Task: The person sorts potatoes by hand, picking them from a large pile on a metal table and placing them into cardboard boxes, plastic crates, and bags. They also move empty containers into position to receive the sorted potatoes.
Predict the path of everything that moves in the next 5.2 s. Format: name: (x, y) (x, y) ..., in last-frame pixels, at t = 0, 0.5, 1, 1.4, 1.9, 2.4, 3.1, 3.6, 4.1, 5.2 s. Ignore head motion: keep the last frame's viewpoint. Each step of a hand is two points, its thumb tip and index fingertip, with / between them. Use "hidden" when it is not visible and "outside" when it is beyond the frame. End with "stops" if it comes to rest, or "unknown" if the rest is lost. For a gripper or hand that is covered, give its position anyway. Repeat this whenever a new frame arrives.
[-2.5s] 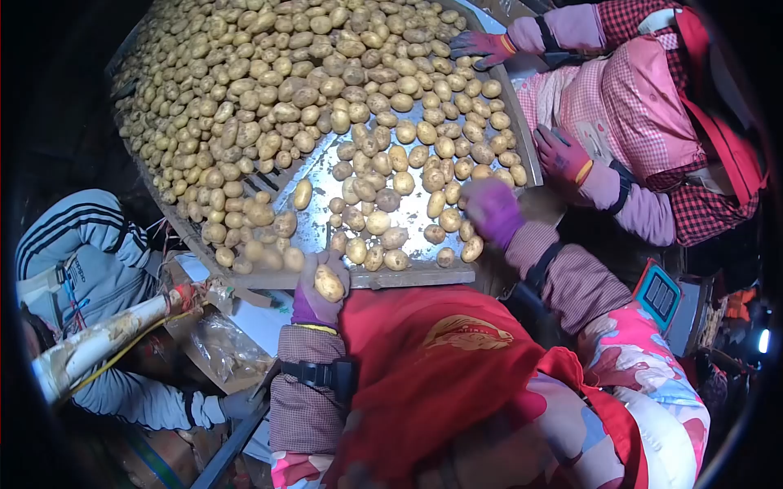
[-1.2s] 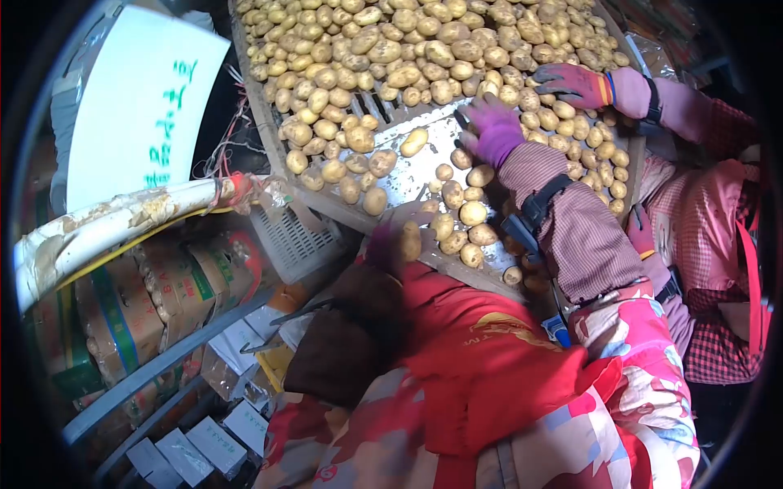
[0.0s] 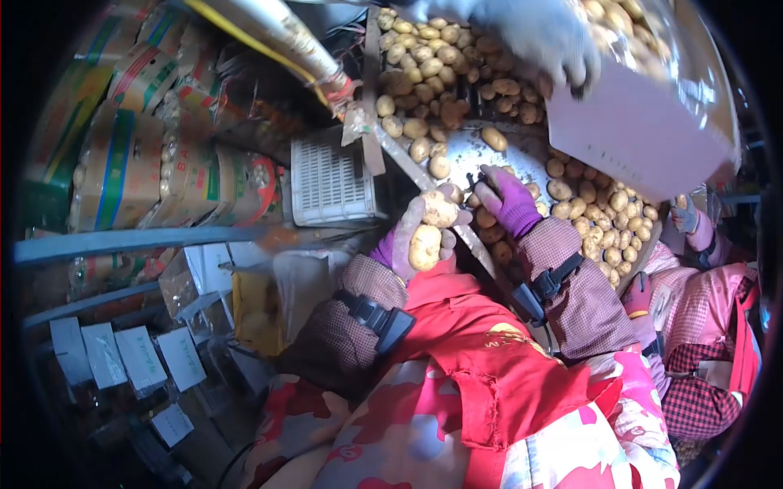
white cardboard box with plastic liner and green lettering: (206, 279) (206, 279) (206, 279) (206, 279) (206, 279) (198, 273) (196, 335) (165, 340) (254, 197) (321, 147)
large oblong yellow potato: (425, 247) (401, 287) (345, 353) (334, 349) (321, 345) (308, 375) (316, 391) (430, 403) (484, 401) hidden
large mottled yellow potato: (438, 209) (415, 247) (334, 328) (271, 361) (302, 333) (307, 357) (307, 368) (416, 381) (484, 372) hidden
left hand: (416, 195)/(449, 192) (397, 254)/(411, 212) (312, 329)/(328, 312) (272, 369)/(268, 357) (210, 358)/(220, 348) (186, 293)/(197, 291) (171, 359)/(172, 357) (174, 451)/(167, 443) (160, 325)/(152, 324) (276, 202)/(276, 201)
right hand: (479, 189)/(481, 168) (474, 229)/(474, 209) (483, 216)/(486, 198) (278, 368)/(272, 353) (296, 327)/(301, 323) (296, 358)/(316, 345) (300, 373)/(311, 360) (418, 387)/(412, 364) (487, 382)/(481, 356) (375, 232)/(378, 217)

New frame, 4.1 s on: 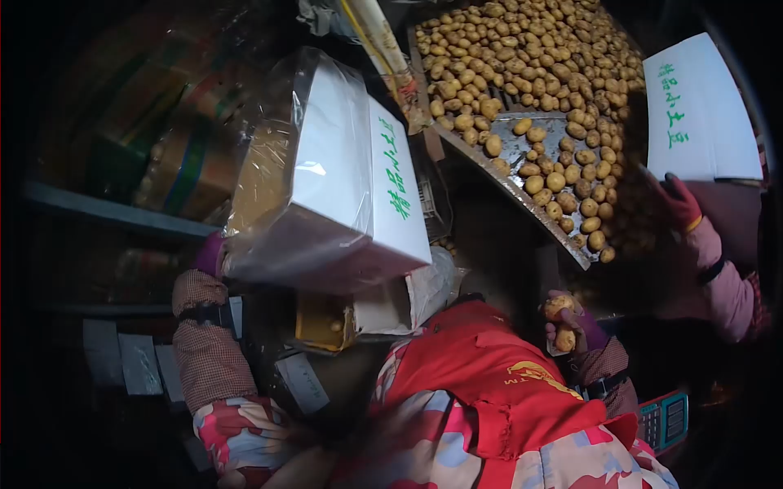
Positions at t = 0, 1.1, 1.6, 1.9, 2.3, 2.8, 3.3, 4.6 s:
white cardboard box with plastic liner and green lettering: (330, 183) (381, 159) (380, 146) stops
small yellow potato: hidden hidden hidden hidden hidden (524, 151) (503, 167) (382, 160)
left hand: (226, 283)/(218, 283) (343, 205)/(342, 207) (383, 188)/(392, 184) (519, 167)/(512, 168) (515, 174)/(516, 177) (536, 153)/(541, 154) (515, 147)/(520, 166) (398, 159)/(402, 157)
right hand: (564, 310)/(553, 295) (445, 192)/(444, 186) (547, 208)/(547, 184) (585, 204)/(587, 203) (560, 151)/(561, 141) (545, 154)/(545, 144) (569, 169)/(578, 157) (544, 187)/(546, 162)

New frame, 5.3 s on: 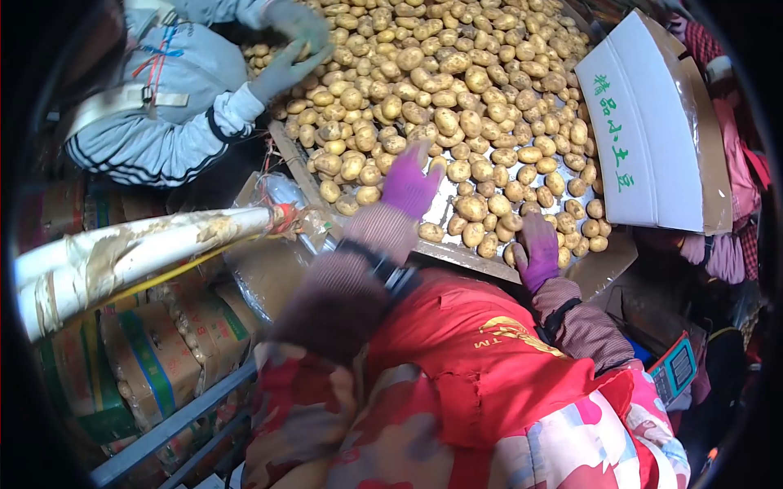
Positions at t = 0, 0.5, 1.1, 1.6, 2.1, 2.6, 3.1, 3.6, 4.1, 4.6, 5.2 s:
large oval potato: hidden (443, 159) (267, 304) hidden hidden hidden hidden hidden hidden hidden hidden
round yellow potato: hidden hidden hidden (471, 209) (471, 202) (280, 288) hidden hidden hidden hidden hidden
left hand: (437, 169)/(426, 149) (428, 144)/(441, 134) (279, 293)/(273, 287) (380, 259)/(383, 242) (496, 212)/(482, 184) (276, 274)/(281, 268) (491, 248)/(492, 227) (416, 207)/(427, 210) (414, 210)/(425, 216) (418, 199)/(440, 201) (416, 179)/(448, 176)
right hand: (519, 249)/(523, 218) (520, 247)/(521, 224) (515, 244)/(511, 221) (517, 246)/(519, 223) (519, 244)/(522, 223) (523, 248)/(521, 227) (546, 239)/(546, 224) (505, 199)/(502, 176) (472, 101)/(465, 77) (447, 78)/(444, 58) (413, 78)/(415, 70)

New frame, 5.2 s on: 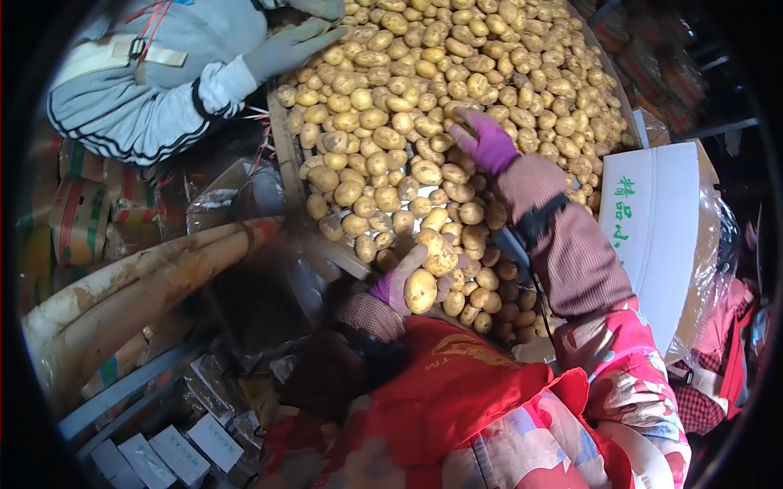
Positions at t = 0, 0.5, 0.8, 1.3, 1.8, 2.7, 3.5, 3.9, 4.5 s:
smooth oval yellow potato: (420, 291) (381, 305) (358, 344) hidden hidden hidden hidden hidden hidden
large mottled yellow potato: (436, 253) (384, 265) (353, 305) hidden hidden hidden hidden hidden hidden
oblong yellow potato: hidden (434, 234) (392, 309) hidden hidden hidden hidden hidden hidden
yellow potato: hidden hidden hidden hidden hidden hidden (507, 306) (468, 317) (262, 297)
left hand: (417, 240)/(448, 242) (359, 257)/(403, 247) (340, 288)/(379, 285) (138, 265)/(147, 253) (383, 326)/(395, 316) (425, 263)/(425, 269) (482, 330)/(487, 320) (477, 292)/(483, 295) (255, 295)/(276, 288)
right hand: (451, 127)/(454, 113) (440, 246)/(438, 223) (436, 267)/(433, 235) (429, 329)/(419, 311) (487, 334)/(494, 312) (571, 307)/(583, 298) (505, 309)/(507, 289) (486, 322)/(474, 309) (506, 289)/(502, 273)

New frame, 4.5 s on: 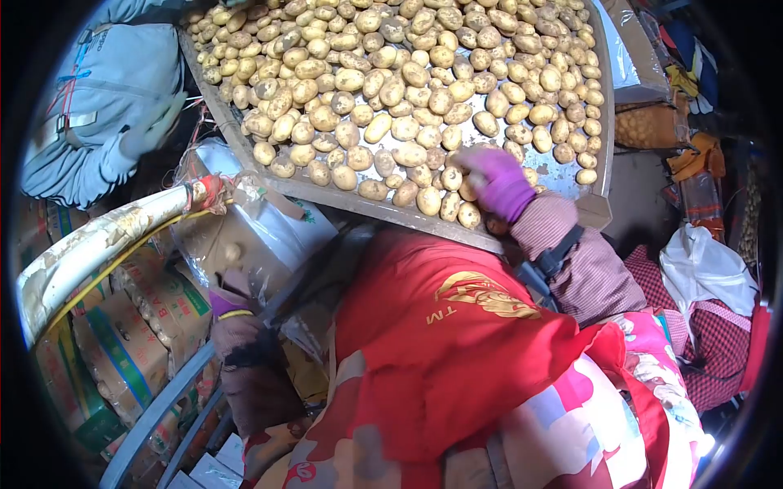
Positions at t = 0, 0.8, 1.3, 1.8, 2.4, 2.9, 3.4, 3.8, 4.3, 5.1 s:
small round yellow potato: hidden hidden (404, 230) (331, 267) hidden hidden hidden hidden hidden hidden
left hand: (225, 254)/(244, 241) (377, 205)/(384, 213) (422, 228)/(424, 212) (328, 249)/(334, 226) (265, 336)/(268, 329) (147, 248)/(146, 245) (378, 200)/(391, 203) (397, 164)/(405, 175) (389, 163)/(402, 175) (382, 163)/(397, 170)
right hand: (477, 166)/(465, 149) (457, 152)/(453, 145) (491, 70)/(484, 57) (468, 120)/(457, 99) (358, 220)/(346, 190) (380, 232)/(370, 208) (547, 199)/(551, 193) (533, 127)/(541, 109) (549, 84)/(553, 70) (444, 185)/(436, 168)

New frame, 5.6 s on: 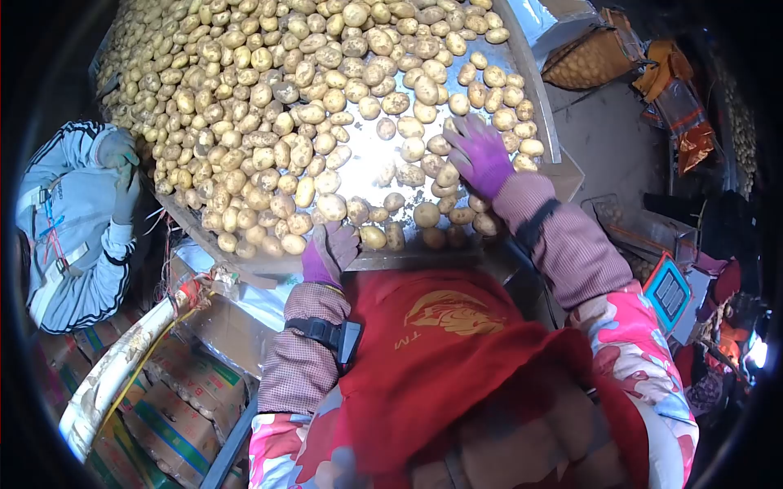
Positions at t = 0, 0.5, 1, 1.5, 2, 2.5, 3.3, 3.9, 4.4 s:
small spotted potato: hidden hidden hidden hidden (347, 275) (304, 305) (313, 312) (320, 317) hidden
left hand: (315, 223)/(337, 220) (319, 224)/(339, 223) (351, 176)/(361, 168) (298, 242)/(310, 232) (338, 259)/(347, 239) (299, 289)/(292, 274) (332, 292)/(322, 269) (306, 287)/(321, 298) (315, 377)/(323, 378)
right hand: (454, 155)/(448, 136) (485, 116)/(479, 104) (407, 248)/(405, 238) (408, 209)/(397, 203) (339, 246)/(327, 221) (443, 101)/(442, 85) (334, 240)/(335, 237) (410, 95)/(417, 81) (488, 149)/(493, 149)

